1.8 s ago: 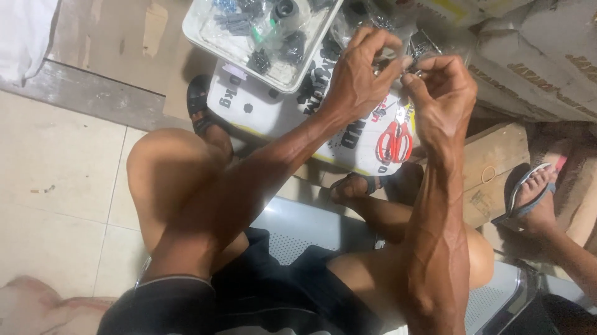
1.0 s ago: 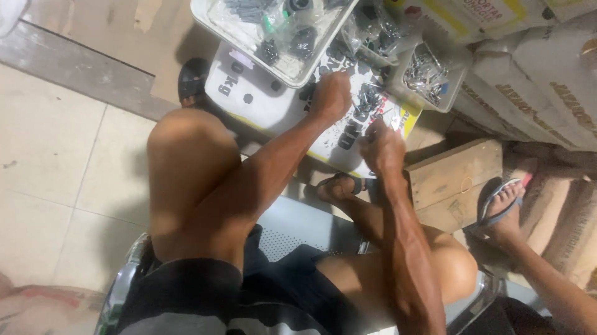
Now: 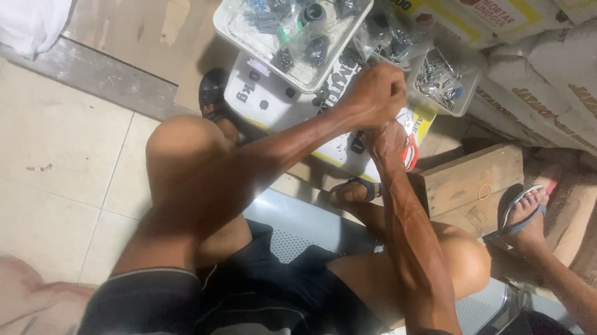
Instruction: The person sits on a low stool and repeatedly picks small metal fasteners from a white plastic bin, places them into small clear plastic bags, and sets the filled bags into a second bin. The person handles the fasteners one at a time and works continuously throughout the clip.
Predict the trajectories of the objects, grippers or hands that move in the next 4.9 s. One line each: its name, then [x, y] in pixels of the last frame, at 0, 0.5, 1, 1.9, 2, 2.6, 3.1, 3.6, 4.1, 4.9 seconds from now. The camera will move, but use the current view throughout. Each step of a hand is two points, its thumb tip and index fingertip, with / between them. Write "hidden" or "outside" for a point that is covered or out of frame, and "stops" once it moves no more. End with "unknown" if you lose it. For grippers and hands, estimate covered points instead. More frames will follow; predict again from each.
small metal screw: hidden hidden hidden [441, 84] [445, 80] [425, 92] [442, 82] hidden hidden hidden
left hand: [399, 92]/[395, 102] [405, 103]/[402, 107] [414, 106]/[412, 106] [406, 93]/[410, 108] [413, 78]/[417, 92] [398, 84]/[410, 90] [437, 78]/[436, 84] [422, 81]/[426, 74] [364, 80]/[371, 69] [366, 96]/[365, 91]
right hand: [377, 124]/[376, 135] [371, 127]/[371, 126] [367, 118]/[369, 115] [446, 93]/[449, 100] [452, 84]/[458, 87] [434, 92]/[435, 92] [444, 81]/[448, 89] [429, 102]/[428, 97] [383, 135]/[380, 134] [393, 125]/[396, 121]

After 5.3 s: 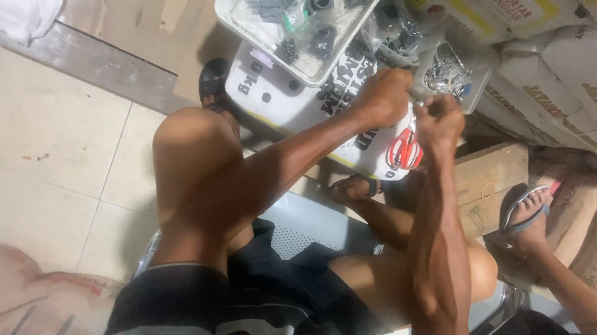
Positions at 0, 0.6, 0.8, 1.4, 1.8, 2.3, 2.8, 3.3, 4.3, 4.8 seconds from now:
small metal screw: [420, 104] [466, 90] [444, 99] [441, 96] hidden hidden hidden hidden hidden hidden
left hand: [404, 98]/[412, 100] [440, 84]/[422, 98] [416, 83]/[408, 108] [433, 82]/[434, 91] [382, 72]/[389, 86] [431, 72]/[433, 88] [423, 83]/[427, 95] [443, 82]/[449, 89] [405, 82]/[415, 98] [418, 66]/[428, 85]
right hand: [417, 105]/[419, 101] [475, 98]/[471, 89] [455, 112]/[451, 101] [444, 97]/[449, 108] [423, 114]/[428, 116] [391, 115]/[391, 116] [392, 86]/[392, 95] [459, 92]/[463, 92] [419, 122]/[416, 124] [377, 128]/[384, 116]

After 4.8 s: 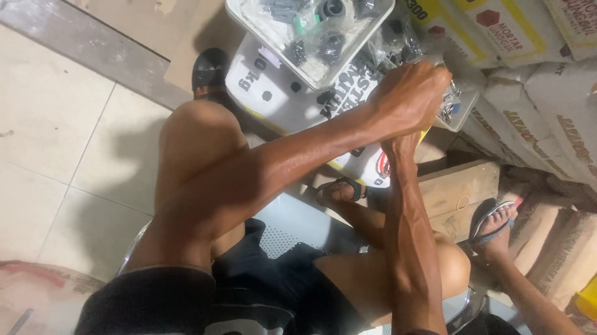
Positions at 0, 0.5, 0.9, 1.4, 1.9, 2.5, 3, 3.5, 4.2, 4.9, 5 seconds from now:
small metal screw: hidden hidden [478, 108] [452, 118] [457, 114] hidden hidden hidden hidden hidden hidden
left hand: [427, 84]/[434, 103] [416, 98]/[420, 108] [435, 100]/[433, 118] [429, 101]/[426, 115] [452, 102]/[447, 113] [392, 83]/[387, 94] [398, 81]/[402, 89] [403, 92]/[407, 105] [435, 99]/[429, 114] [463, 98]/[463, 94] [454, 100]/[453, 106]
right hand: [376, 137]/[384, 127] [411, 122]/[417, 130] [483, 114]/[487, 109] [460, 126]/[461, 120] [460, 115]/[463, 117] [408, 140]/[413, 129] [397, 132]/[393, 133] [394, 119]/[395, 122] [470, 125]/[473, 118] [474, 116]/[481, 112] [467, 114]/[471, 114]

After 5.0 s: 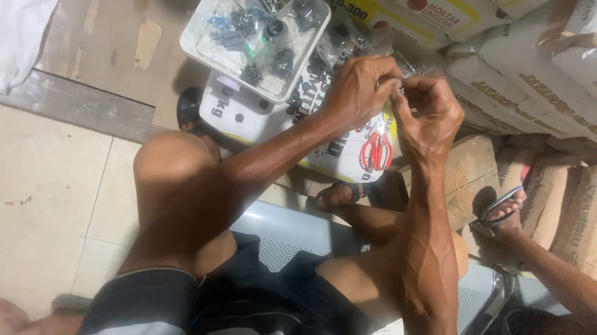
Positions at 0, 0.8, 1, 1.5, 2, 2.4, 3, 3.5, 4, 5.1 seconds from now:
small metal screw: hidden hidden hidden hidden [417, 91] [411, 90] [398, 80] hidden hidden hidden
left hand: [393, 79]/[393, 85] [346, 92]/[349, 88] [367, 63]/[368, 82] [373, 73]/[379, 88] [390, 88]/[388, 99] [388, 83]/[382, 103] [394, 67]/[388, 63] [369, 62]/[365, 55] [370, 69]/[374, 82] [392, 89]/[392, 92]
right hand: [400, 88]/[404, 88] [368, 128]/[365, 128] [363, 121]/[361, 126] [349, 108]/[350, 107] [421, 91]/[423, 88] [412, 92]/[416, 88] [396, 85]/[404, 77] [383, 103]/[390, 100] [359, 122]/[362, 129] [412, 93]/[413, 88]

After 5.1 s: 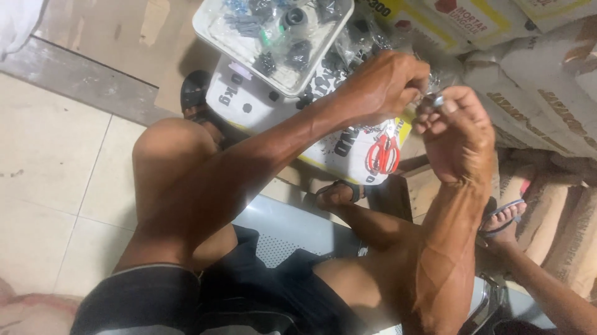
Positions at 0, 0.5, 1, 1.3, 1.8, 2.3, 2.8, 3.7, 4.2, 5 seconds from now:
small metal screw: [437, 100] [419, 102] [428, 93] hidden hidden hidden hidden hidden hidden hidden
small metal screw: hidden hidden hidden hidden hidden hidden [404, 94] [410, 101] [418, 95] hidden
left hand: [414, 95]/[414, 99] [401, 89]/[399, 101] [423, 79]/[416, 81] [391, 70]/[395, 58] [392, 57]/[404, 64] [402, 56]/[406, 77] [387, 83]/[405, 79] [394, 90]/[387, 103] [405, 89]/[403, 96] [365, 70]/[368, 80]
right hand: [440, 103]/[441, 98] [422, 106]/[425, 101] [419, 93]/[430, 85] [401, 100]/[414, 97] [374, 125]/[376, 134] [353, 106]/[354, 111] [408, 99]/[415, 96] [416, 106]/[418, 100] [419, 93]/[419, 95] [380, 124]/[381, 125]

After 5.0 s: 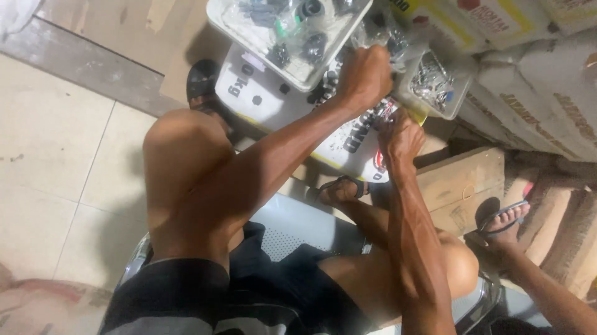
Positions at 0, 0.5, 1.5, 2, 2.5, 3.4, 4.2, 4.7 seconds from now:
small metal screw: hidden hidden [454, 94] [433, 99] [446, 95] hidden hidden hidden
left hand: [383, 67]/[385, 77] [426, 66]/[419, 83] [418, 83]/[408, 106] [409, 86]/[398, 106] [443, 92]/[436, 95] [388, 54]/[398, 68] [433, 68]/[426, 74] [431, 88]/[425, 95]
right hand: [392, 123]/[393, 124] [373, 111]/[375, 114] [456, 97]/[462, 86] [440, 109]/[439, 101] [453, 92]/[458, 92] [387, 122]/[381, 122] [393, 111]/[396, 115] [456, 112]/[466, 107]

